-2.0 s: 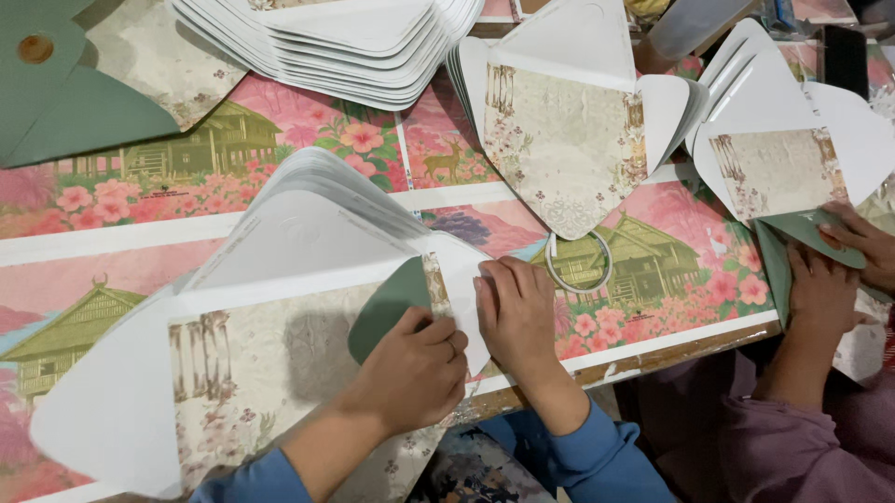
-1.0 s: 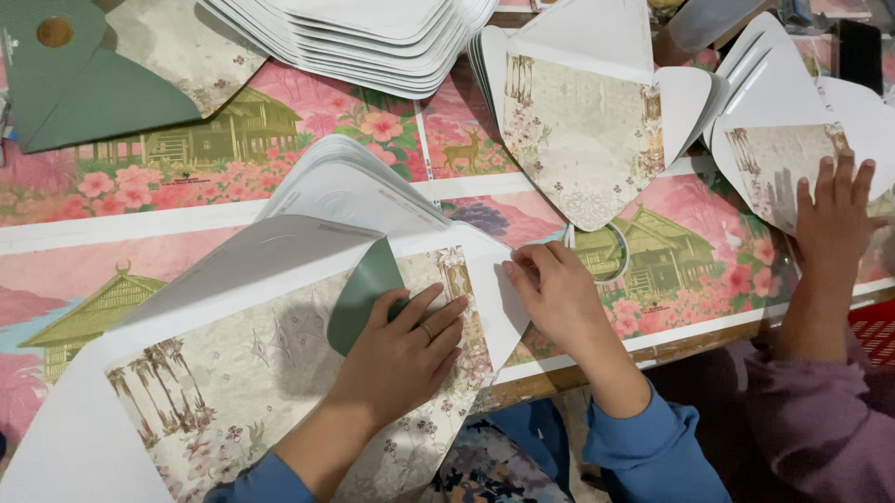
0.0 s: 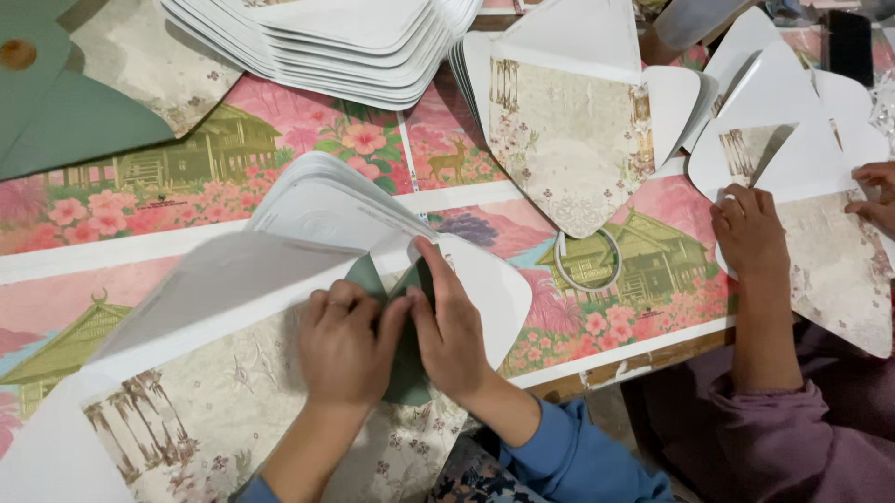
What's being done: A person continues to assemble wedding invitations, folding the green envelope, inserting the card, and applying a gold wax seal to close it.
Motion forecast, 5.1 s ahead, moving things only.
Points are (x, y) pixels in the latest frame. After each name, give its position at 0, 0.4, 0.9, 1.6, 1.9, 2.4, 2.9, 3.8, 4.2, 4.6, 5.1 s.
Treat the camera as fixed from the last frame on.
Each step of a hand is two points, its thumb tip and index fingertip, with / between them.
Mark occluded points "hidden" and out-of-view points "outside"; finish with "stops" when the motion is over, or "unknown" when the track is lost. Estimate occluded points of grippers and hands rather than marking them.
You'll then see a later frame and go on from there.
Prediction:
bunch of green floral envelope blanks: (266, 398) (270, 390) (258, 386) (263, 391) (268, 398) (365, 359) (592, 137) stops
left hand: (399, 310)/(383, 324) (391, 315)/(377, 336) (396, 310)/(381, 335) (398, 304)/(385, 332) (399, 305)/(383, 338) (476, 438)/(441, 320) (476, 374)/(489, 332) (451, 356)/(468, 337) (387, 298)/(397, 313) (396, 307)/(375, 336) (399, 305)/(382, 334)
right hand: (426, 302)/(423, 248) (442, 275)/(429, 271) (438, 273)/(456, 281) (467, 372)/(464, 366) (470, 380)/(465, 374) (511, 347)/(513, 317) (517, 278)/(534, 242) (506, 255)/(475, 228) (415, 304)/(424, 251) (454, 251)/(447, 266) (446, 290)/(476, 288)

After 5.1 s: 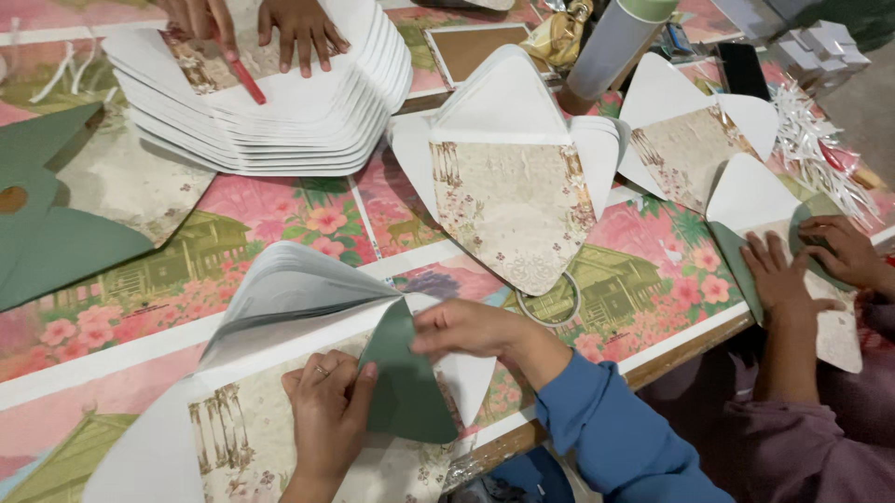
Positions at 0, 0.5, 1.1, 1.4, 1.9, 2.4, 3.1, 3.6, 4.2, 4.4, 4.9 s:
bunch of green floral envelope blanks: (308, 419) (318, 423) (353, 380) (497, 183) (506, 192) stops
bunch of green floral envelope blanks: hidden hidden hidden (314, 423) (313, 432) (314, 429) (307, 440) (308, 435) (316, 434) (315, 435) (265, 452)
left hand: (373, 374)/(360, 406) (370, 375)/(356, 408) (433, 452)/(455, 415) (450, 426)/(453, 383) (443, 423)/(446, 375) (424, 409)/(436, 384) (384, 374)/(374, 411) (376, 370)/(369, 405) (369, 368)/(371, 402) (376, 372)/(368, 343) (437, 416)/(447, 382)
right hand: (414, 353)/(443, 345) (429, 400)/(436, 404) (489, 390)/(491, 345) (597, 241)/(625, 205) (449, 350)/(463, 312) (462, 301)/(440, 283) (436, 302)/(425, 305) (421, 357)/(422, 361) (443, 432)/(433, 429) (460, 382)/(474, 395) (458, 336)/(460, 312)

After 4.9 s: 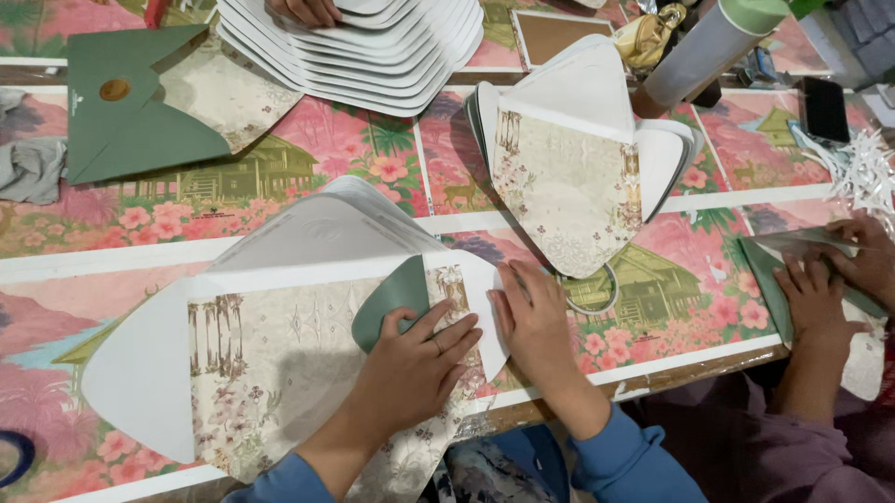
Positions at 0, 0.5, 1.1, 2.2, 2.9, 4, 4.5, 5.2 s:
bunch of green floral envelope blanks: (308, 356) (316, 364) (315, 353) (312, 360) (302, 355) (290, 342) (298, 337) (286, 376)
left hand: (464, 368)/(479, 339) (449, 366)/(458, 358) (412, 310)/(393, 338) (411, 311)/(394, 331) (466, 371)/(480, 340) (414, 326)/(401, 327) (445, 360)/(463, 339) (461, 372)/(473, 342)
right hand: (496, 299)/(503, 276) (480, 274)/(470, 241) (459, 261)/(446, 265) (461, 388)/(482, 389) (510, 302)/(504, 279) (429, 296)/(435, 259) (486, 300)/(504, 274) (526, 275)/(507, 272)

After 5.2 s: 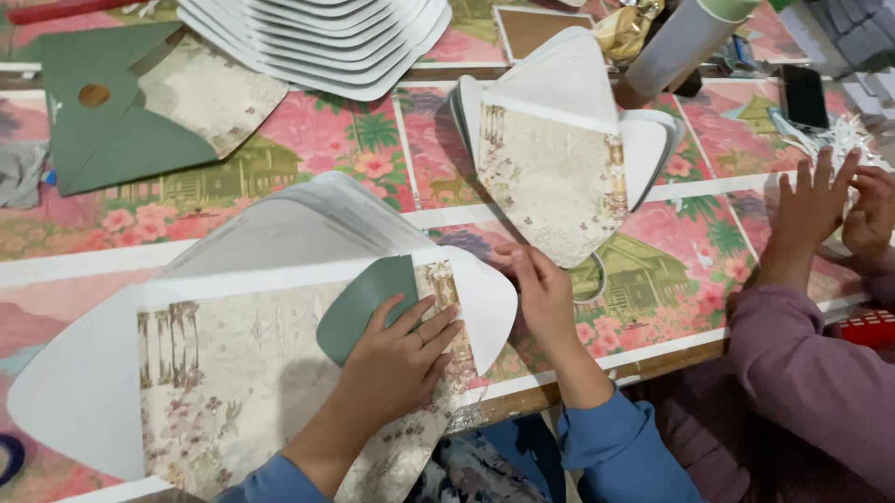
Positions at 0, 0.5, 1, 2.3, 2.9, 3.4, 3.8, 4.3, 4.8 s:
left hand: (452, 361)/(463, 330) (436, 356)/(440, 347) (401, 316)/(392, 336) (435, 361)/(443, 352) (433, 349)/(442, 355) (450, 361)/(468, 333) (451, 356)/(462, 334) (404, 333)/(415, 338) (395, 302)/(375, 337)
right hand: (513, 261)/(494, 260) (437, 268)/(442, 234) (406, 284)/(415, 244) (469, 381)/(442, 382) (464, 388)/(436, 387) (486, 300)/(501, 273) (501, 277)/(499, 264) (430, 289)/(431, 247) (433, 285)/(424, 279)

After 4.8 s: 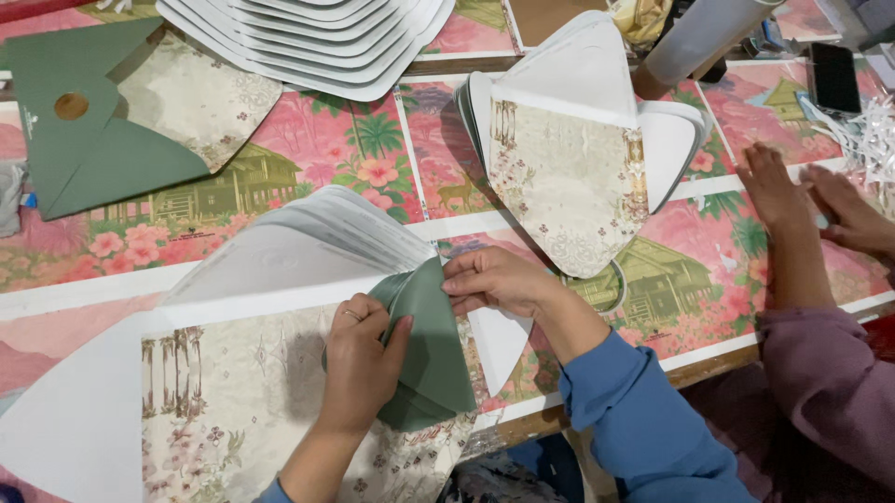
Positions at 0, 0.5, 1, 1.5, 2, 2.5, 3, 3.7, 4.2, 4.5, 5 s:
bunch of green floral envelope blanks: (280, 398) (278, 388) (275, 400) (513, 220) (571, 169) stops
bunch of green floral envelope blanks: hidden hidden hidden (352, 421) (353, 375) (350, 377) (340, 374) (339, 375) (340, 375) (338, 382) (334, 374)
thin white tape roll: (596, 286) (596, 286) (596, 286) (596, 286) (596, 286) (596, 286) (596, 286) (544, 331) hidden hidden hidden
left hand: (407, 318)/(386, 355) (413, 322)/(394, 354) (363, 323)/(350, 322) (512, 458)/(530, 424) (461, 374)/(468, 349) (460, 378)/(472, 349) (407, 317)/(392, 327) (411, 326)/(389, 363) (406, 329)/(384, 367) (402, 327)/(383, 366) (394, 325)/(374, 370)
right hand: (444, 295)/(435, 288) (457, 342)/(455, 333) (468, 399)/(472, 356) (689, 255)/(702, 242) (496, 307)/(509, 281) (531, 266)/(508, 257) (426, 302)/(422, 266) (570, 348)/(561, 343) (455, 296)/(453, 306) (449, 315)/(477, 323) (463, 385)/(498, 380)

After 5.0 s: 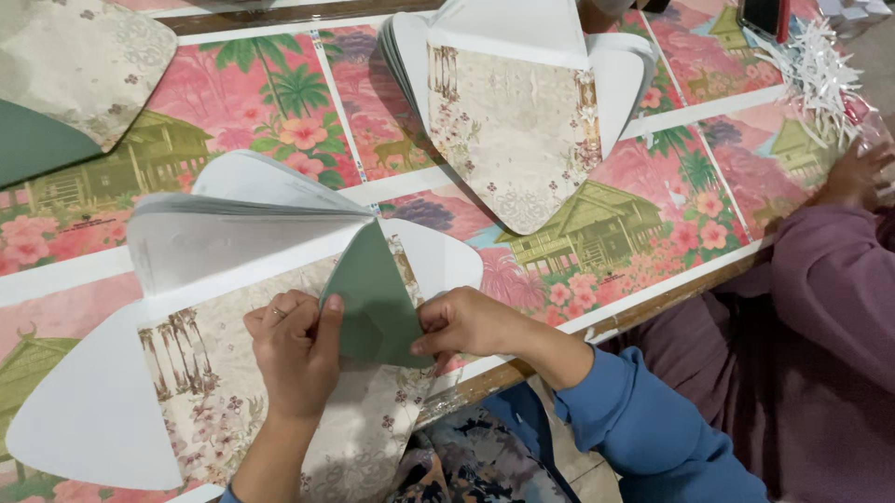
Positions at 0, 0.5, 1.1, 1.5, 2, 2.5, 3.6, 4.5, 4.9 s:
bunch of green floral envelope blanks: (273, 363) (226, 370) (219, 370) (225, 372) (232, 370) (230, 367) (191, 371) (203, 375) (203, 373)
left hand: (334, 304)/(316, 355) (389, 331)/(394, 335) (399, 342)/(406, 335) (363, 291)/(335, 319) (357, 291)/(339, 322) (352, 289)/(338, 322) (403, 345)/(408, 331) (353, 293)/(340, 324) (351, 293)/(339, 327)
right hand: (416, 358)/(451, 349) (439, 268)/(452, 241) (414, 243)/(407, 206) (399, 237)/(380, 223) (403, 273)/(393, 271) (420, 350)/(419, 347) (419, 243)/(411, 209) (396, 256)/(390, 252) (418, 339)/(414, 333)

